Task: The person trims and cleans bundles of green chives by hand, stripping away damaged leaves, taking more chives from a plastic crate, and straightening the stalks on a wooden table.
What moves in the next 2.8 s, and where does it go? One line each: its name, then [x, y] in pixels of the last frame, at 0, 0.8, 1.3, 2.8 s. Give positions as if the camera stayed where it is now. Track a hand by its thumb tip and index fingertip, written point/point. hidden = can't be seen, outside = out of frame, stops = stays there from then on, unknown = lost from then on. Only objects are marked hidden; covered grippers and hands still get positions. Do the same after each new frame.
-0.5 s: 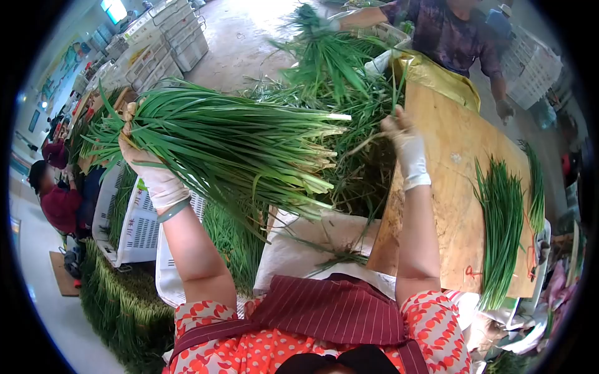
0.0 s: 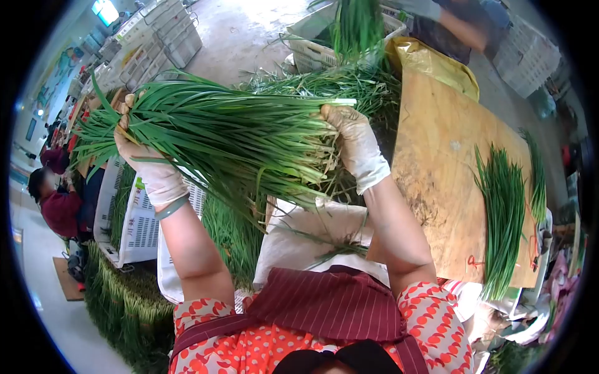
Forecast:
left hand: [123, 122]/[127, 102] [121, 120]/[125, 104] [123, 120]/[127, 99] [133, 115]/[141, 97]
right hand: [324, 111]/[319, 114] [318, 117]/[310, 115] [345, 137]/[344, 113] [326, 131]/[323, 124]

